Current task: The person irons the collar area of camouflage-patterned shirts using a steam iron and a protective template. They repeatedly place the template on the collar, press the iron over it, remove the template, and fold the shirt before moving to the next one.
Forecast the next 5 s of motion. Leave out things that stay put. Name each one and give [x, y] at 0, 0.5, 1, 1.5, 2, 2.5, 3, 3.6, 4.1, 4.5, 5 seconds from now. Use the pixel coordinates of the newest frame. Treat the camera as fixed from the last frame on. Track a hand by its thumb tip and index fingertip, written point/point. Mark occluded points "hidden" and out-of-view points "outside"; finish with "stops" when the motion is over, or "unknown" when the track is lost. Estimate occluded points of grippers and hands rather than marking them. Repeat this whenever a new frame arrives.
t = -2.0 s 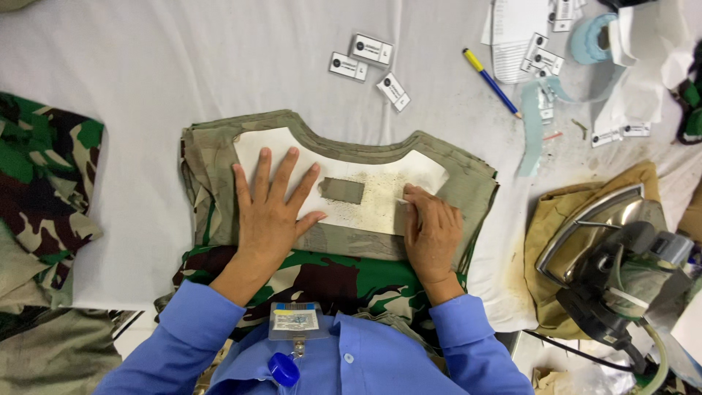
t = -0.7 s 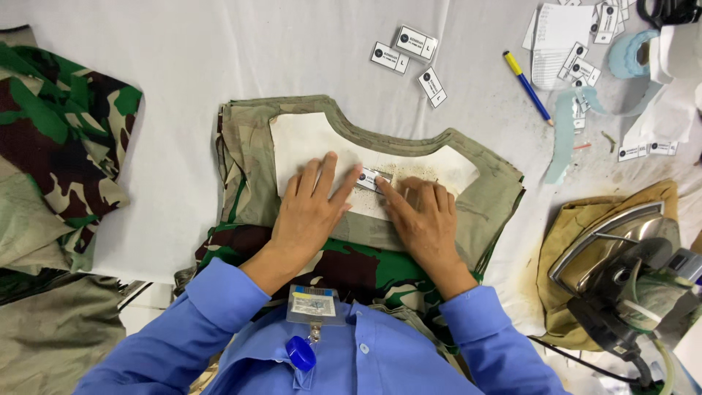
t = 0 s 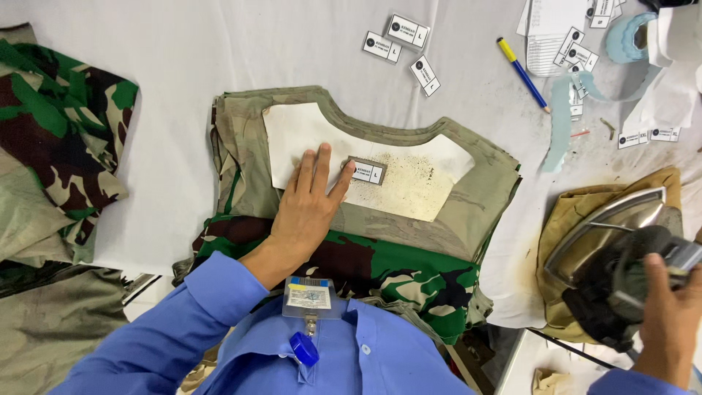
white cardboard collar template: [366, 169] [366, 169] [366, 169] [366, 169] [366, 169] [366, 169] [366, 169] [366, 169] [366, 169] [369, 180] [289, 53]
steam iron: [620, 267] [438, 208] [423, 203] [649, 339] [648, 328] [648, 315] [693, 342] [631, 289] [618, 277] stops
dark gray iron rest plate: hidden [643, 286] [643, 286] outside outside [686, 324] [657, 292] [611, 278] hidden hidden hidden
left hand: [318, 189]/[350, 163] [323, 192]/[351, 164] [333, 187]/[330, 153] [343, 187]/[345, 161] [432, 241]/[442, 231] [479, 264]/[490, 259] [540, 269]/[524, 272] [528, 254]/[528, 254] [285, 173]/[266, 158] [293, 169]/[287, 158] [253, 236]/[233, 216]
right hand: [651, 257]/[666, 250] [426, 242]/[440, 201] [401, 236]/[414, 202] [692, 318]/[696, 332] [672, 290]/[689, 308] outside/[700, 302] outside [670, 264]/[675, 281] [500, 247]/[519, 228] [430, 224]/[433, 208] [411, 294]/[417, 293]

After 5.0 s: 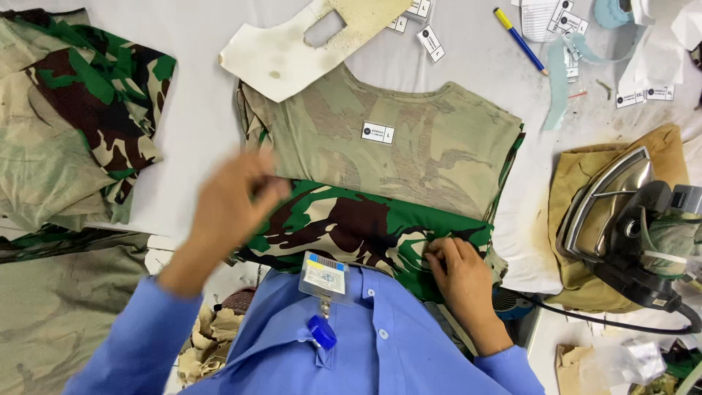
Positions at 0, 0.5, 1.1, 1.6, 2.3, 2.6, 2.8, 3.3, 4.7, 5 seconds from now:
camouflage shirt panel: [362, 225] [365, 221] [389, 156] [387, 139] [378, 154] [383, 149] [375, 162] [359, 160] [367, 132] [366, 134]
left hand: [282, 188]/[265, 169] [301, 229]/[292, 212] [359, 140]/[334, 102] [299, 105]/[294, 93] [298, 96]/[289, 90] [293, 73]/[290, 76] [287, 68]/[284, 76] [303, 77]/[301, 72] [274, 155]/[267, 153] [273, 89]/[245, 83]
right hand: [431, 254]/[437, 251] [443, 223]/[453, 208] [487, 142]/[493, 134] [510, 126]/[514, 124] [472, 137]/[477, 137] [504, 142]/[505, 138] [524, 211]/[523, 207] [460, 205]/[451, 185] [398, 81]/[392, 57] [353, 87]/[339, 67]

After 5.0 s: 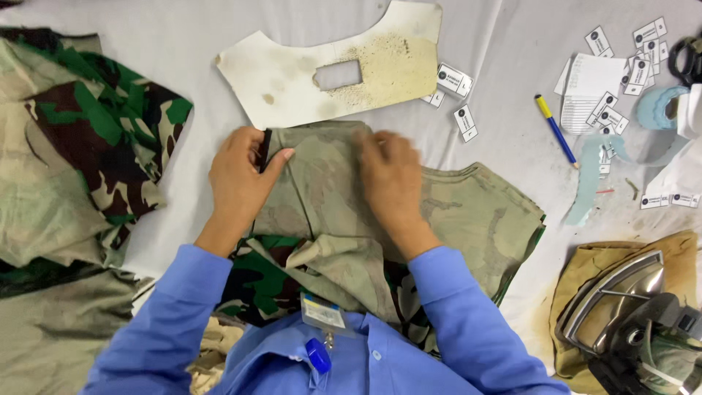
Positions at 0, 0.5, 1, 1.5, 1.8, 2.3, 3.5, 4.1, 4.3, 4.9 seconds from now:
white cardboard collar template: [337, 74] [337, 68] [394, 214] [392, 205] stops
steam iron: [634, 327] [634, 327] [634, 327] [634, 327] [634, 327] [634, 327] [634, 327] [634, 327] [630, 326] [481, 265]
white size label: [466, 123] [466, 123] [466, 123] [466, 123] [466, 123] [487, 225] hidden [395, 211] stops
camouflage shirt panel: [378, 208] [397, 180] stops
left hand: [288, 155]/[259, 145] [246, 62]/[230, 62] [328, 174]/[321, 160] [374, 219]/[377, 182] [378, 225]/[383, 185] [380, 226]/[382, 185] [382, 224]/[383, 185] [372, 226]/[387, 192] [371, 224]/[385, 200] [370, 229]/[384, 200]
right hand: [372, 161]/[361, 143] [392, 226]/[415, 178] [495, 232]/[486, 234] [471, 216]/[486, 223] [488, 163]/[501, 159] [473, 203]/[472, 208] [455, 228]/[453, 227] [670, 305]/outside [675, 325]/[698, 336] [488, 284]/[505, 248]

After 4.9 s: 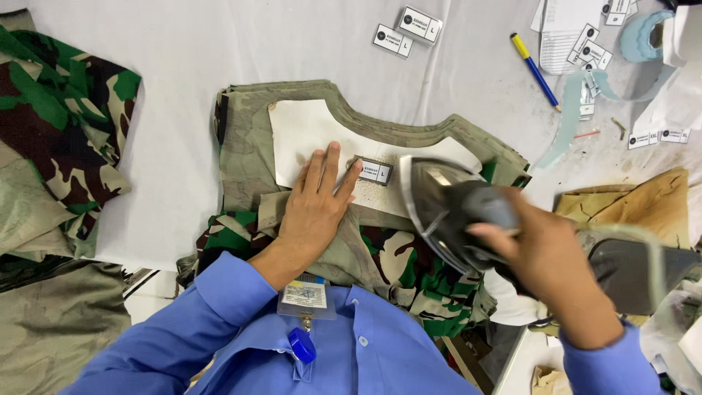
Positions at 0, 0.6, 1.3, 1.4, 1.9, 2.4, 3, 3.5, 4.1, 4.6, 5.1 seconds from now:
white cardboard collar template: [373, 168] [373, 168] [371, 169] [370, 167] outside outside outside outside outside outside outside
steam iron: [466, 217] [433, 205] [607, 258] stops
camouflage shirt panel: [362, 252] [362, 252] [362, 252] [362, 252] [362, 231] [365, 176] [372, 178] [373, 179] [376, 139] stops
left hand: [351, 193]/[360, 160] [344, 194]/[348, 156] [287, 125]/[278, 118] [287, 130]/[278, 121] [316, 201]/[301, 196] [276, 106]/[269, 87] [370, 198]/[377, 136] [393, 210]/[410, 148] [336, 175]/[324, 104] outside [203, 40]/[202, 21]
right hand: [472, 235]/[489, 197] [412, 233]/[426, 203] [629, 241]/[684, 244] [571, 269]/[610, 236] [442, 257]/[445, 239] [486, 174]/[491, 150] [517, 198]/[527, 188] [520, 180]/[546, 171] [464, 158]/[471, 133] [451, 157]/[465, 132] [475, 172]/[473, 152]

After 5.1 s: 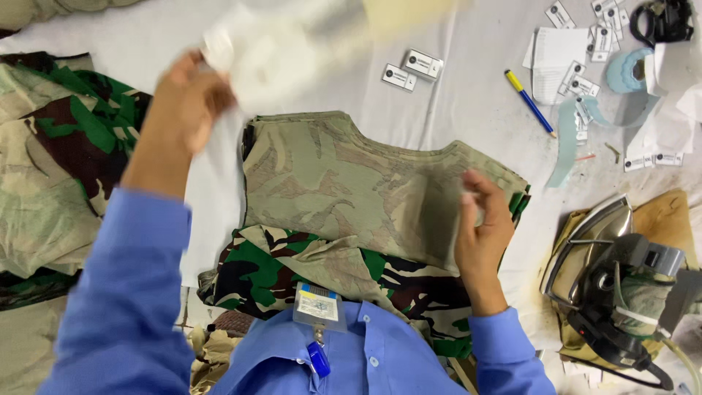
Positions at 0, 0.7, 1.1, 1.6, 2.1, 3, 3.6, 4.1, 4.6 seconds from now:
white cardboard collar template: [329, 33] [378, 196] [380, 192] stops
white size label: hidden hidden hidden hidden [393, 108] [433, 191] [430, 193] [379, 186] [379, 188]
small stack of white size labels: [398, 77] [398, 77] [398, 77] [390, 75] [394, 110] [403, 109] stops
left hand: [230, 82]/[229, 66] [290, 165]/[292, 152] [360, 204]/[358, 170] [366, 208]/[362, 168] [365, 206]/[360, 165] [366, 207]/[363, 170] [364, 206]/[363, 167] [363, 207]/[361, 169] [362, 210]/[361, 173]
right hand: [471, 191]/[469, 173] [462, 211]/[472, 211] [458, 209]/[468, 216] [398, 97]/[392, 78] [400, 118]/[403, 107] [433, 201]/[438, 190] [430, 201]/[436, 191] [390, 202]/[394, 183] [396, 208]/[388, 191]

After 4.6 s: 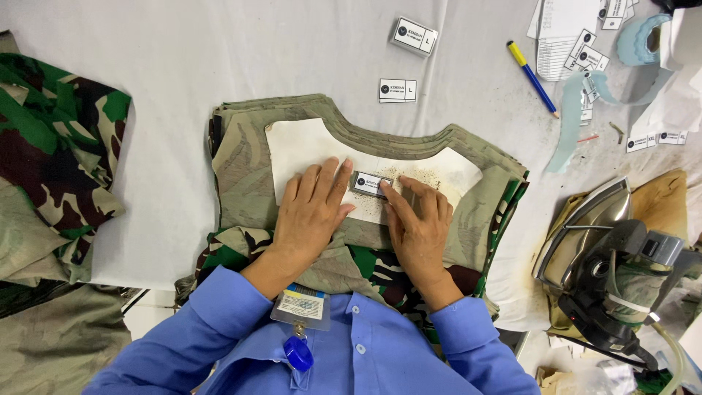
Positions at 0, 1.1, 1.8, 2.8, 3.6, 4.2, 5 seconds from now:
steam iron: [611, 261] [506, 250] [432, 224] [615, 264] stops
camouflage shirt panel: [356, 269] [356, 269] [356, 269] [351, 266] [368, 196] [372, 203] [364, 199]
left hand: [353, 205]/[350, 166] [347, 206]/[358, 177] [316, 177]/[302, 141] [312, 237]/[300, 213] [281, 120]/[298, 106] [365, 199]/[369, 144] [258, 109]/[181, 45]
right hand: [390, 203]/[381, 185] [528, 249]/[542, 230] [420, 257]/[432, 228] [394, 262]/[392, 259] [491, 166]/[489, 156] [499, 213]/[513, 212] [455, 176]/[468, 154]

